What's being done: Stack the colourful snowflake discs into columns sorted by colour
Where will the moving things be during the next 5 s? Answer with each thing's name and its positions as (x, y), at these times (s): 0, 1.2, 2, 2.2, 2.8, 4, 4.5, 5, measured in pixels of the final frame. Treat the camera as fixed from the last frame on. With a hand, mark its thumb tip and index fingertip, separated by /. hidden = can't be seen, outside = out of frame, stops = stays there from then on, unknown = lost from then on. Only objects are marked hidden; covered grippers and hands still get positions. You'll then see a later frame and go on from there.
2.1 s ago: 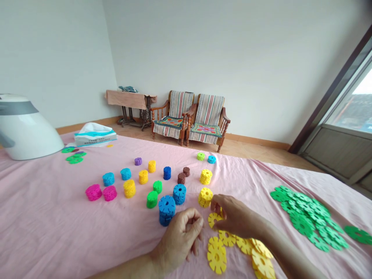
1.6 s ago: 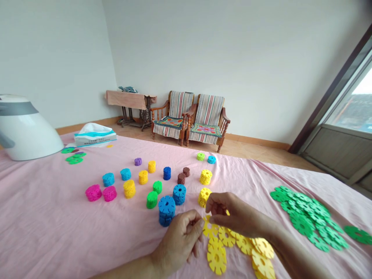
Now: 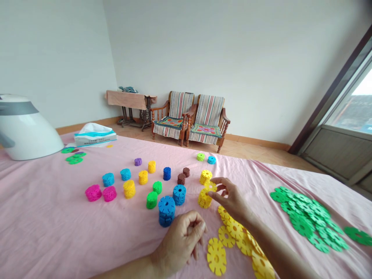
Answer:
yellow snowflake disc: (210, 187) (206, 193) (206, 193) (206, 193) (206, 193) hidden hidden hidden
yellow snowflake disc: (224, 212) (224, 212) (210, 221) (205, 223) (218, 179) (207, 191) stops
left hand: (210, 222)/(202, 234) (210, 224)/(202, 237) (209, 223)/(206, 231) (205, 215)/(202, 229) (205, 216)/(202, 230) (209, 224)/(203, 238) (211, 247)/(216, 255) (222, 258)/(232, 261)
right hand: (210, 192)/(211, 184) (220, 189)/(221, 193) (214, 222)/(215, 221) (213, 234)/(203, 220) (214, 184)/(216, 177) (215, 186)/(215, 184) (247, 177)/(243, 187) (247, 179)/(243, 187)

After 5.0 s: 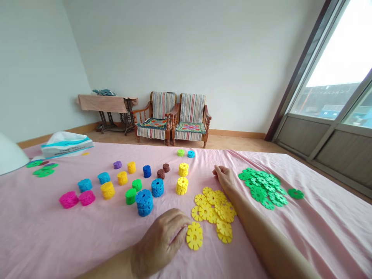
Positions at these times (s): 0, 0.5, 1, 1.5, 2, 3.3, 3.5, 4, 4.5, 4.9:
yellow snowflake disc: hidden hidden (208, 194) (207, 195) (201, 183) (195, 178) (196, 179) (196, 180) (193, 180) (194, 181)
pile of yellow snowflake discs: (215, 212) (224, 214) (218, 217) (212, 222) (208, 223) stops
left hand: (187, 228)/(195, 230) (225, 211)/(224, 199) (212, 242)/(216, 219) (188, 231)/(195, 221) (190, 233)/(196, 223) (188, 235)/(196, 224) stops
right hand: (216, 166)/(214, 174) (217, 165)/(215, 174) (215, 167)/(214, 175) (213, 201)/(209, 190) (205, 184)/(207, 181) (194, 181)/(196, 179) (196, 181)/(197, 179) (198, 183)/(197, 180) (198, 183)/(197, 179) (208, 212)/(202, 201)

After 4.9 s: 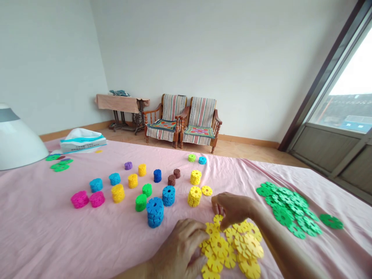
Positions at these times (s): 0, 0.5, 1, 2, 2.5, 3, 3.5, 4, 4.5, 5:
yellow snowflake disc: (219, 221) (219, 188) (217, 186) (215, 184) (206, 189) stops
yellow snowflake disc: hidden hidden hidden hidden hidden hidden (200, 238) (198, 228) (191, 215) (211, 176)
left hand: (207, 263)/(215, 246) (206, 263)/(213, 244) (205, 263)/(213, 243) (207, 262)/(214, 245) (205, 263)/(214, 245) (204, 264)/(213, 245) (197, 253)/(210, 232) (196, 222)/(196, 232) (188, 210)/(188, 216) (189, 211)/(191, 221)
right hand: (226, 231)/(218, 217) (224, 185)/(219, 181) (222, 186)/(215, 185) (216, 190)/(216, 182) (207, 194)/(208, 187) (207, 195)/(208, 188) (212, 185)/(212, 186) (208, 184)/(213, 191) (196, 229)/(182, 213) (208, 181)/(210, 174)

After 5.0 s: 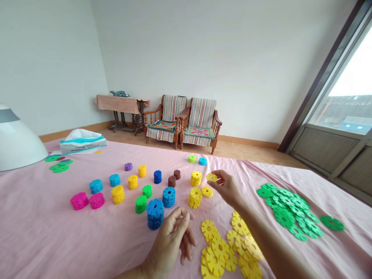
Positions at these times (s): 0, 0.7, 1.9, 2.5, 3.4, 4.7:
yellow snowflake disc: (212, 177) (207, 189) (207, 191) (207, 191) (207, 191) hidden
yellow snowflake disc: (208, 229) (208, 229) (208, 236) (190, 213) (211, 178) (207, 190)
left hand: (190, 213)/(192, 222) (195, 218)/(195, 230) (204, 246)/(212, 251) (188, 207)/(186, 216) (199, 222)/(198, 230) outside/(226, 264)
right hand: (209, 182)/(211, 175) (207, 194)/(207, 187) (214, 185)/(213, 188) (201, 203)/(198, 193) (208, 183)/(211, 175) (213, 184)/(212, 187)

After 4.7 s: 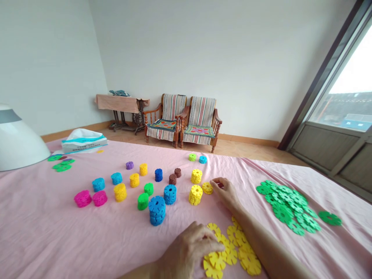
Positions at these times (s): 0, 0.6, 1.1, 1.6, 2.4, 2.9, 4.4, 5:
yellow snowflake disc: hidden (219, 256) (205, 226) (185, 210) (213, 177) (207, 185) stops
yellow snowflake disc: hidden hidden (210, 255) (210, 255) (210, 255) (210, 255) (203, 258) (186, 210)
left hand: outside/(225, 257) outside/(226, 259) (201, 222)/(200, 234) (184, 203)/(186, 212) (191, 208)/(194, 219) (196, 210)/(197, 225) (214, 271)/(211, 257) (190, 209)/(189, 218)
right hand: (213, 181)/(212, 184) (214, 184)/(211, 185) (211, 182)/(209, 185) (188, 223)/(181, 204) (211, 180)/(213, 174) (206, 188)/(207, 182) (212, 183)/(210, 184) (207, 192)/(205, 189)

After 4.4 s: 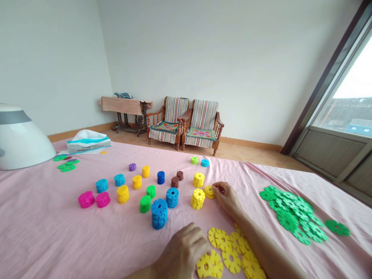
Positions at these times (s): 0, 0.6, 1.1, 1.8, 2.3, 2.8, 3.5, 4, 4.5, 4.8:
yellow snowflake disc: (206, 265) (189, 214) (188, 219) (208, 183) (210, 188) (210, 189) stops
left hand: outside/(214, 264) (193, 213)/(192, 223) (183, 212)/(181, 206) (188, 209)/(192, 216) (194, 212)/(196, 227) (198, 215)/(197, 230) (200, 218)/(198, 232) (201, 220)/(198, 234) stops
right hand: (215, 187)/(213, 188) (210, 196)/(208, 194) (189, 228)/(182, 209) (206, 191)/(208, 180) (210, 191)/(210, 187) (208, 194)/(209, 183) (206, 194)/(206, 184) (206, 196)/(204, 189) (205, 196)/(203, 191) (209, 198)/(206, 186)

